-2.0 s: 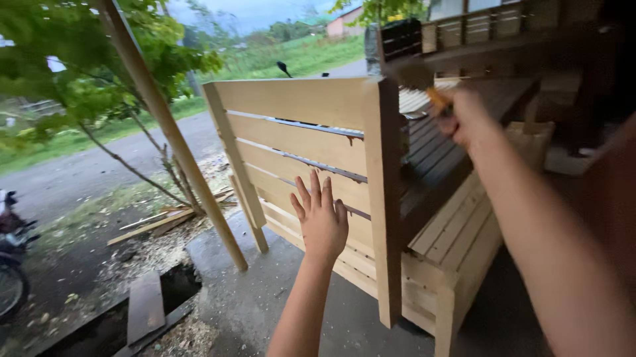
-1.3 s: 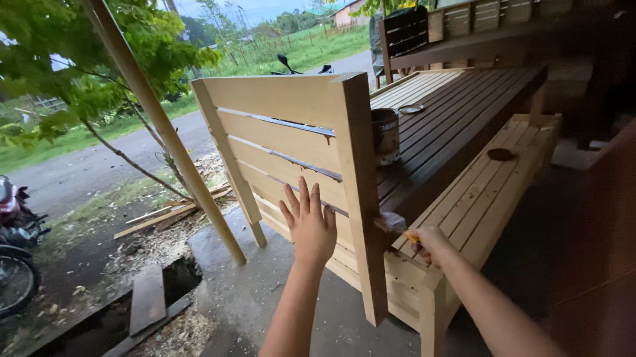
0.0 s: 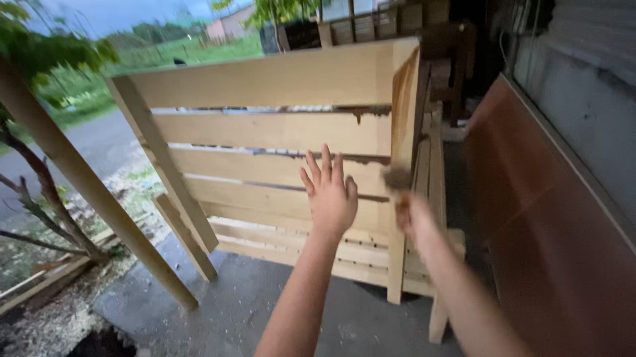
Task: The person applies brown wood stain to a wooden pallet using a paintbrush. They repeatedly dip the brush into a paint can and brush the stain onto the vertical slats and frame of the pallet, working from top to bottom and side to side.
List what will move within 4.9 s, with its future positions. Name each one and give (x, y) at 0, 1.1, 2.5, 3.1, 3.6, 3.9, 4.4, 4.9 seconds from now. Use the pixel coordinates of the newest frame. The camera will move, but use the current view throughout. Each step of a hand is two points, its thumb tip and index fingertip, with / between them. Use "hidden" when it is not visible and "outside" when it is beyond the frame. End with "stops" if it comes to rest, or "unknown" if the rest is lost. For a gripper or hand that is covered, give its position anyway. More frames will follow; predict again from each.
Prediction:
paintbrush with yellow and black handle: (399, 190) (461, 96) (432, 201) (454, 121) (465, 141) (466, 119) (484, 126) (472, 119)
left hand: (348, 181)/(336, 155) (355, 162)/(351, 137) (362, 160)/(358, 134) (351, 154)/(345, 128) (361, 159)/(358, 133) (355, 162)/(351, 136) (358, 163)/(355, 138) (362, 159)/(357, 134)
right hand: (401, 183)/(393, 189) (457, 127)/(472, 119) (441, 220)/(437, 206) (460, 151)/(463, 136) (473, 154)/(480, 153) (468, 136)/(480, 134) (495, 147)/(503, 128) (488, 138)/(481, 127)

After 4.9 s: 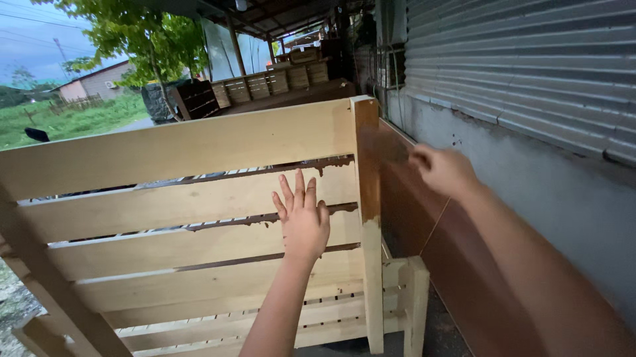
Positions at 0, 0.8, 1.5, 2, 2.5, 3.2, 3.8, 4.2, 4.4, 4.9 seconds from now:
paintbrush with yellow and black handle: (401, 153) (403, 149) (405, 189) (405, 205) (390, 194) (395, 153) (387, 264) (424, 262) (453, 234) (465, 189)
left hand: (321, 204)/(310, 180) (323, 206)/(311, 182) (324, 210)/(313, 186) (323, 215)/(312, 190) (311, 218)/(301, 192) (310, 217)/(300, 192) (311, 227)/(302, 202) (348, 239)/(339, 212) (378, 230)/(366, 201) (421, 207)/(406, 184)
right hand: (418, 166)/(410, 158) (422, 162)/(416, 154) (423, 197)/(419, 190) (426, 221)/(416, 199) (405, 219)/(396, 196) (409, 168)/(402, 161) (393, 279)/(387, 261) (424, 272)/(429, 259) (466, 243)/(461, 240) (490, 199)/(478, 195)

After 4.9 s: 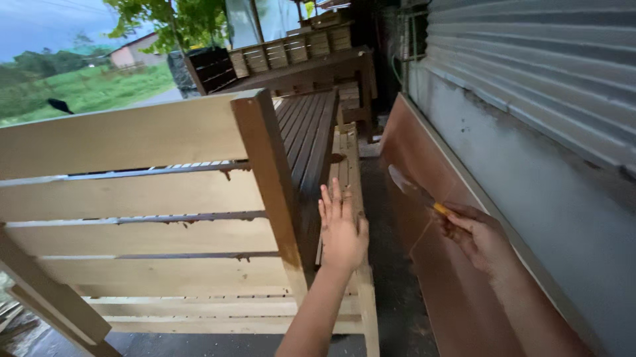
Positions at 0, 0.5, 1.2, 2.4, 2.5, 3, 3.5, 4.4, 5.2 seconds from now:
paintbrush with yellow and black handle: (427, 198) (381, 150) (288, 132) (213, 161) (214, 166) (210, 159) (216, 153) (225, 147) (171, 106)
left hand: (360, 220)/(347, 191) (344, 164)/(326, 147) (266, 155)/(243, 152) (210, 166)/(188, 171) (211, 170)/(188, 177) (212, 178)/(189, 183) (215, 175)/(193, 179) (221, 169)/(197, 170) (210, 123)/(194, 94)
right hand: (453, 214)/(442, 207) (399, 156)/(392, 154) (297, 124)/(295, 130) (215, 168)/(209, 167) (218, 174)/(208, 170) (199, 152)/(201, 159) (205, 140)/(209, 145) (213, 129)/(220, 137) (188, 68)/(183, 86)

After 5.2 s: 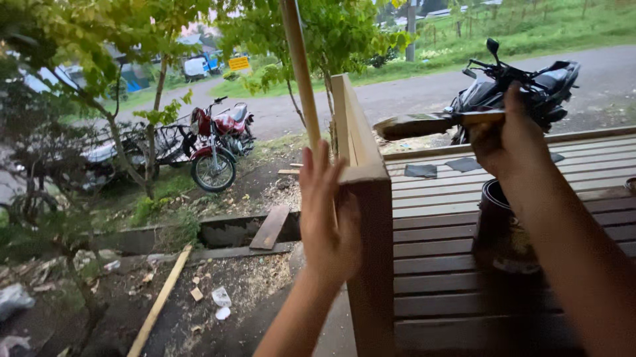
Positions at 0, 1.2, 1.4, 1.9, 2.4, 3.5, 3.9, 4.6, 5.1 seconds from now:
paintbrush with yellow and black handle: (449, 120) (559, 142) (616, 162) (589, 145) outside outside (424, 306) outside outside
left hand: (347, 195)/(344, 157) (359, 169)/(367, 143) (363, 171)/(371, 146) (346, 176)/(355, 150) (359, 169)/(371, 146) (351, 208)/(368, 184) (345, 213)/(361, 192) (345, 241)/(365, 232) (340, 238)/(362, 232)
right hand: (519, 73)/(489, 99) outside outside outside outside unknown

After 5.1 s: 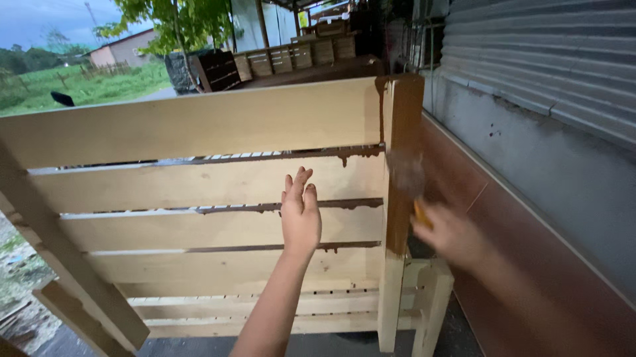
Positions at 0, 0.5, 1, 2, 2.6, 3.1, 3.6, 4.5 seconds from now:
paintbrush with yellow and black handle: (414, 196) (413, 232) (427, 140) (417, 236) (402, 332) (419, 236) (401, 336) (434, 267)
left hand: (310, 187)/(311, 171) (316, 195)/(317, 180) (313, 198)/(314, 183) (328, 252)/(328, 238) (338, 274)/(339, 261) (347, 266)/(347, 250) (344, 294)/(344, 280) (356, 287)/(354, 273)
right hand: (422, 230)/(414, 219) (424, 245)/(415, 239) (435, 175)/(427, 162) (430, 266)/(423, 258) outside/(388, 350) (429, 268)/(420, 255) outside (458, 283)/(460, 273)

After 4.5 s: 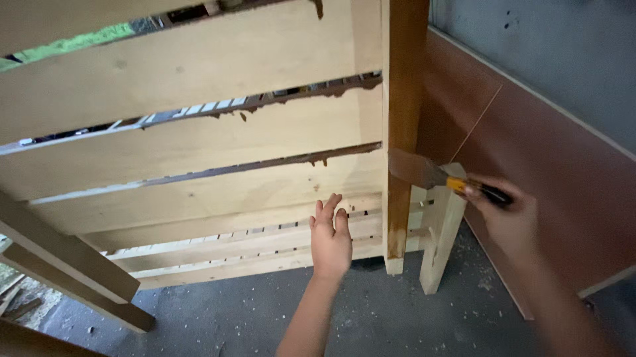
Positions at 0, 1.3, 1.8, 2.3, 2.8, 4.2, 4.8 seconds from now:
paintbrush with yellow and black handle: (439, 178) (417, 300) (418, 242) (404, 303) (419, 257) (416, 302) (420, 235)
left hand: (341, 212)/(339, 197) (345, 251)/(344, 240) (357, 242)/(357, 230) (355, 261)/(355, 249) (361, 247)/(362, 235) (357, 265)/(355, 254) (357, 230)/(356, 219)
right hand: (470, 192)/(472, 180) (411, 297)/(410, 319) (427, 258)/(423, 271) (403, 303)/(407, 325) (425, 273)/(421, 285) (419, 304)/(422, 324) (423, 240)/(425, 255)

